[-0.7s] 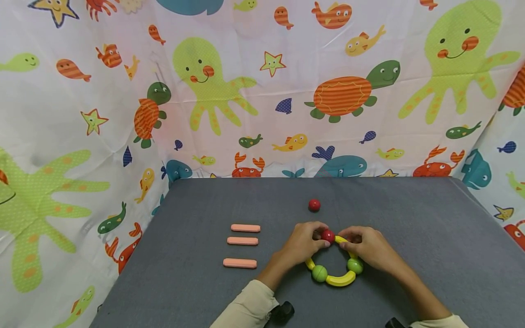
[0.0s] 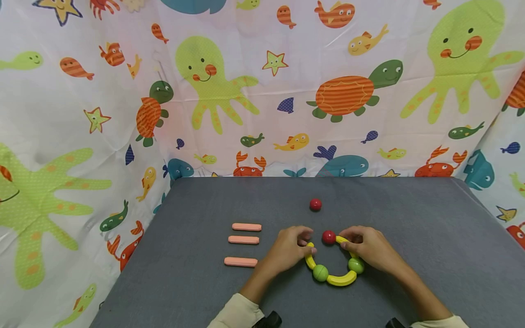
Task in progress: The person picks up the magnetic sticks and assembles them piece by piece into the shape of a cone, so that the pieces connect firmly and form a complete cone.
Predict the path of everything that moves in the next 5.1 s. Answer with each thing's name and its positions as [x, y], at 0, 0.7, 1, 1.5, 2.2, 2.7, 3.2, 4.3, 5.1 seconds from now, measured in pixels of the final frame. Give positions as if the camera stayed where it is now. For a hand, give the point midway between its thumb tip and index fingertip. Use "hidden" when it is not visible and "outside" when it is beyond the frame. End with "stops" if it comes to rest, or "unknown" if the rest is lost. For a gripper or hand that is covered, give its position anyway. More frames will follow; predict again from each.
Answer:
pink magnetic stick: [240, 261] [240, 261] [240, 261] [240, 261] [240, 261] [240, 261] hidden [251, 254] [281, 232]
red magnetic ball: [329, 238] [329, 238] [329, 238] [329, 238] [329, 238] [328, 235] [344, 239] [355, 248] [354, 250]
green magnetic ball: [321, 272] [319, 271] [318, 268] [318, 268] [318, 268] [318, 267] [311, 241] [323, 232] [324, 231]
green magnetic ball: [356, 265] [356, 265] [356, 265] [356, 265] [356, 265] [356, 265] [336, 270] [325, 264] [322, 262]
curved yellow magnetic stick: [309, 257] [311, 252] [312, 248] [314, 248] [313, 249] [313, 248] [327, 234] [341, 234] [341, 234]
curved yellow magnetic stick: [342, 280] [341, 279] [340, 278] [339, 277] [339, 278] [339, 277] [315, 260] [315, 247] [314, 246]
curved yellow magnetic stick: [348, 245] [348, 246] [348, 246] [347, 244] [351, 252] [350, 256] [350, 260] [346, 267] [343, 266]
left hand: [316, 239] [314, 240] [315, 236] [318, 235] [308, 241] [281, 249] [261, 253] [253, 250] [283, 234]
right hand: [340, 240] [340, 241] [340, 240] [339, 240] [334, 235] [328, 234] [339, 235] [350, 247] [349, 247]

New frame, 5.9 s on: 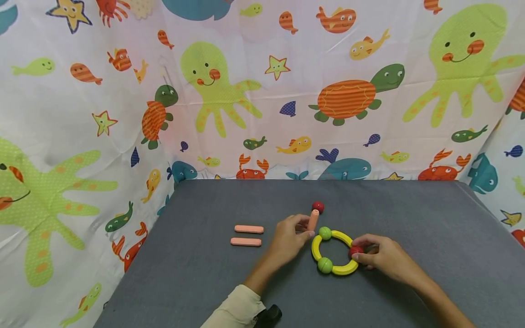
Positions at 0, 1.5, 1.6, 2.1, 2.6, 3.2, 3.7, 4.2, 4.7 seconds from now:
pink magnetic stick: [313, 221] [327, 219] [328, 219] [332, 220] stops
red magnetic ball: [356, 252] [355, 252] [355, 251] [359, 252] [362, 255] [354, 260] [348, 263] stops
green magnetic ball: [325, 265] [325, 265] [325, 265] [327, 262] [327, 261] [318, 256] [312, 251] stops
curved yellow magnetic stick: [316, 248] [316, 248] [316, 248] [319, 245] [321, 243] [318, 239] stops
curved yellow magnetic stick: [346, 269] [346, 269] [346, 269] [349, 267] [348, 268] [336, 269] [327, 267] stops
left hand: [315, 225] [331, 220] [329, 222] [295, 231] [261, 233] [244, 240] [247, 244] stops
right hand: [352, 250] [351, 250] [351, 250] [354, 250] [360, 253] [353, 258] [347, 262] stops

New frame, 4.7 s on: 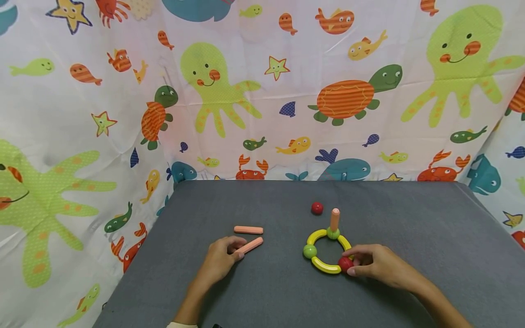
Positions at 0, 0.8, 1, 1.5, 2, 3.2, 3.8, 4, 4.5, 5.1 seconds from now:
pink magnetic stick: [335, 220] [335, 220] [335, 220] [335, 220] [335, 220] [335, 220] [335, 220] [335, 220] [337, 221] [346, 231]
pink magnetic stick: [249, 246] [261, 236] [264, 235] [277, 230] [299, 233] [311, 236] [311, 236] [311, 236] [311, 235] [312, 225]
red magnetic ball: [346, 264] [346, 264] [346, 264] [346, 264] [345, 264] [346, 264] [345, 265] [345, 265] [344, 268] [326, 272]
green magnetic ball: [333, 233] [333, 233] [333, 233] [333, 233] [333, 233] [333, 233] [333, 233] [333, 233] [335, 235] [344, 246]
green magnetic ball: [310, 251] [310, 251] [310, 251] [310, 251] [310, 251] [310, 251] [311, 252] [310, 252] [310, 251] [310, 241]
curved yellow magnetic stick: [346, 243] [346, 243] [346, 243] [346, 243] [346, 243] [346, 243] [346, 243] [346, 243] [348, 250] [343, 265]
curved yellow magnetic stick: [316, 236] [316, 236] [316, 236] [316, 236] [316, 236] [316, 236] [316, 236] [316, 236] [321, 233] [327, 235]
curved yellow magnetic stick: [326, 267] [326, 267] [326, 267] [326, 267] [326, 267] [326, 267] [326, 267] [326, 267] [323, 267] [310, 259]
left hand: [249, 245] [261, 238] [264, 237] [282, 236] [304, 236] [315, 239] [308, 244] [312, 246] [313, 245] [312, 236]
right hand: [345, 263] [345, 263] [345, 263] [345, 263] [344, 263] [344, 263] [342, 236] [334, 230] [334, 233] [343, 245]

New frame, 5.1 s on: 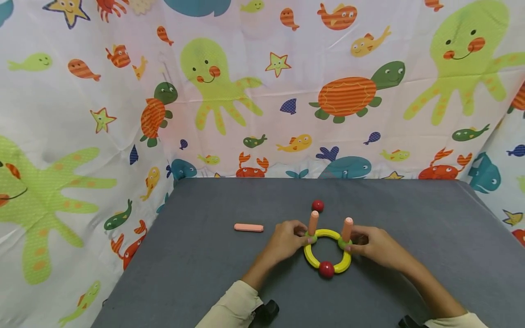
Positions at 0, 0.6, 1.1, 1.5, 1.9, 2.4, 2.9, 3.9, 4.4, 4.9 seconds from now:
pink magnetic stick: [347, 230] [344, 243] stops
pink magnetic stick: [313, 223] [324, 215] stops
pink magnetic stick: [249, 228] [249, 228] [249, 228] [249, 228] [249, 228] [249, 228] [250, 229] [260, 220] [290, 225] [305, 236]
red magnetic ball: [326, 270] [306, 256] stops
green magnetic ball: [345, 244] [342, 257] stops
green magnetic ball: [311, 239] [320, 229] stops
curved yellow magnetic stick: [344, 263] [325, 267] stops
curved yellow magnetic stick: [310, 257] [305, 242] [306, 239] [306, 234] stops
left hand: [312, 234] [321, 226] [317, 223] [301, 223] [287, 222] [260, 219] [250, 226] [262, 222] [294, 230] [310, 240]
right hand: [343, 243] [341, 256] stops

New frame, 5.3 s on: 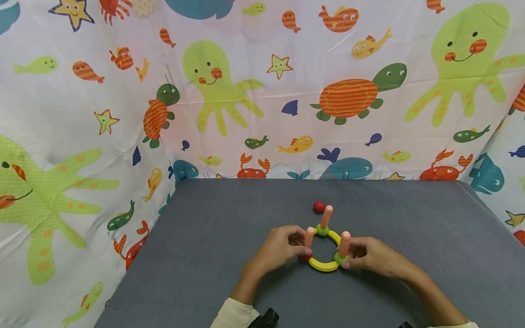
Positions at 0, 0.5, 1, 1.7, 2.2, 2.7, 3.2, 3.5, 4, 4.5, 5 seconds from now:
red magnetic ball: [318, 207] [318, 207] [318, 207] [318, 207] [318, 207] [319, 209] [323, 212] [333, 211] [341, 215] [343, 211] [337, 204]
right hand: [340, 256] [340, 257] [347, 255] [334, 214] [323, 206] [320, 207] [325, 208] [331, 210] [339, 212] [343, 207] [337, 203]

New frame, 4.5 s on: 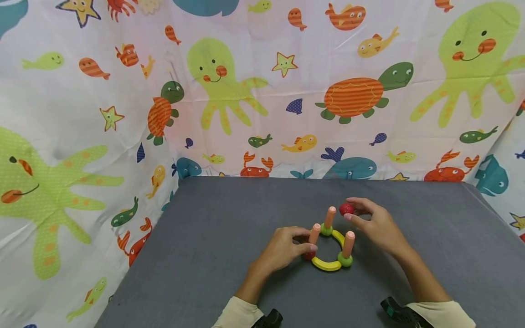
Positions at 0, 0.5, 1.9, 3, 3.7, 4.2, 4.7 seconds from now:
pink magnetic stick: [348, 244] [348, 244] [348, 244] [348, 244] [346, 242] [340, 237] [338, 238]
red magnetic ball: [347, 210] [342, 204] [325, 217] stops
right hand: [347, 207] [341, 202] [325, 217] [342, 224] [345, 240] [336, 233] [333, 234]

